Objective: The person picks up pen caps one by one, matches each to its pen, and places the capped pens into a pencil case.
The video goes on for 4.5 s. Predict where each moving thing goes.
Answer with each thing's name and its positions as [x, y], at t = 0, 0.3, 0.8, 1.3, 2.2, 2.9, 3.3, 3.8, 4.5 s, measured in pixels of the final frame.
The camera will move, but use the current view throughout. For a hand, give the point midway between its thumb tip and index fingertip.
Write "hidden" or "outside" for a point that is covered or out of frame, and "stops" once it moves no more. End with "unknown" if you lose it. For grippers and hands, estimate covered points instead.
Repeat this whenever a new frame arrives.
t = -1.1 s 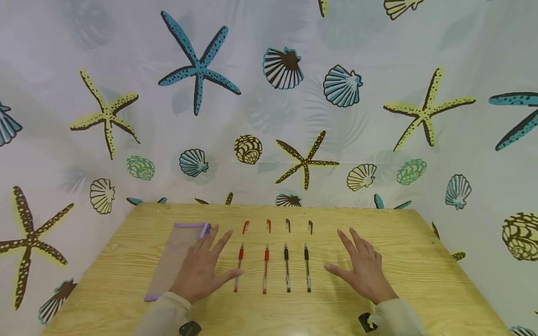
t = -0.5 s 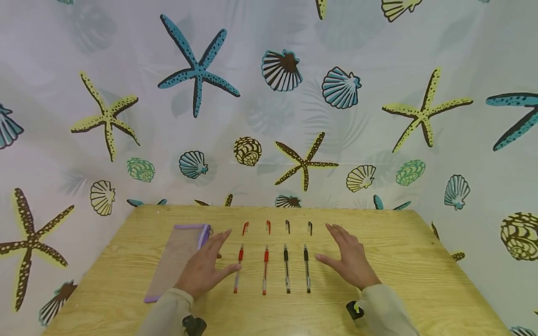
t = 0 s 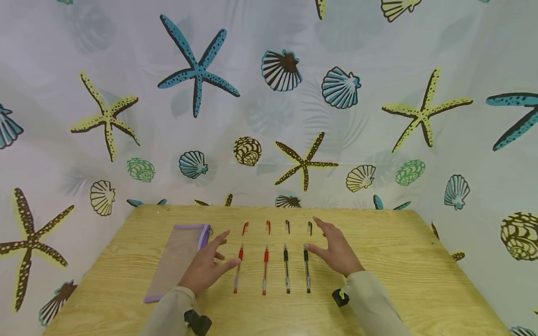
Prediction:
right hand: [309, 228] [303, 225] [293, 221] [283, 217] [266, 216] [260, 217] [256, 217] [252, 219] [248, 222]

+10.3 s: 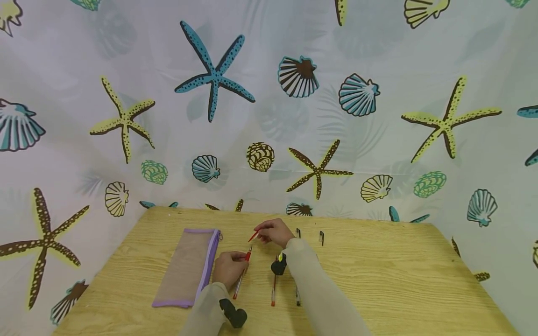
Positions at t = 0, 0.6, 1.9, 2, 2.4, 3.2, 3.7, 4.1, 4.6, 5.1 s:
red pen cap: [254, 235] [253, 238] [250, 244] stops

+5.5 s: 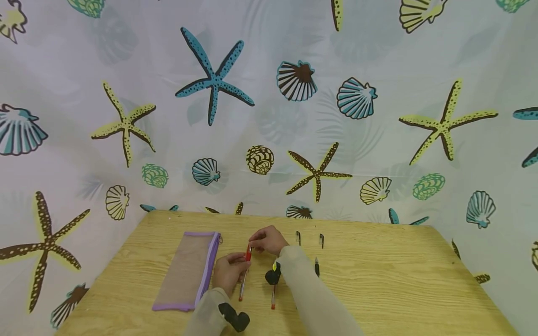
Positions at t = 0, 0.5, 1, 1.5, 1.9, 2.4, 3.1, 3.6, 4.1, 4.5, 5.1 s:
left hand: [251, 254] [250, 254] [250, 256] [250, 257] [249, 256] [250, 256] [250, 249] [252, 245] [266, 248] [271, 253] [275, 262]
right hand: [252, 239] [252, 242] [252, 245] [252, 247] [252, 246] [252, 244] [255, 238] [263, 232] [271, 228] [278, 228] [281, 228]

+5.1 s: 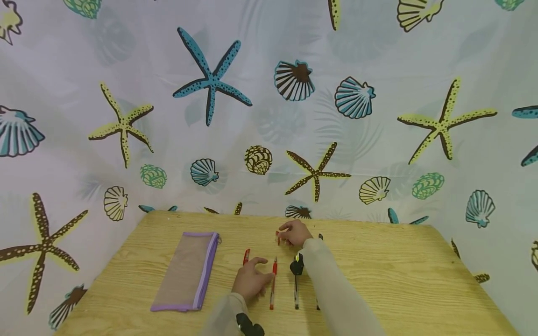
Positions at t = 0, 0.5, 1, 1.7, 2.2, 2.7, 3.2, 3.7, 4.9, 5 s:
red pen: [273, 283] [273, 282] [272, 283] [271, 282] [271, 283] [270, 279] [269, 276] [268, 273] stops
left hand: [274, 263] [275, 266] [272, 269] [274, 272] [276, 277] [275, 272] [273, 268] [273, 263] [272, 258] [272, 257]

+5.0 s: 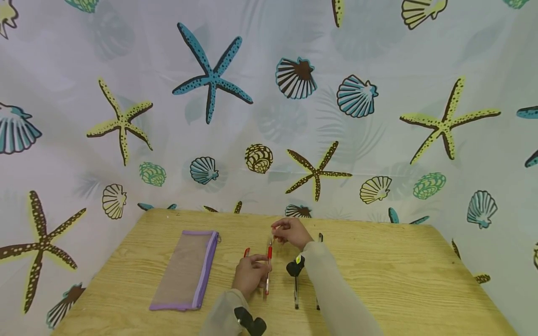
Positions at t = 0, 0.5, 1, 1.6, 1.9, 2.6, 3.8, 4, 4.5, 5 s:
red pen cap: [276, 229] [273, 233] [271, 237] [272, 237] [271, 237] [269, 238] [270, 239] [270, 239] [270, 243] [270, 247]
right hand: [273, 226] [272, 229] [271, 231] [271, 232] [271, 232] [269, 233] [271, 234] stops

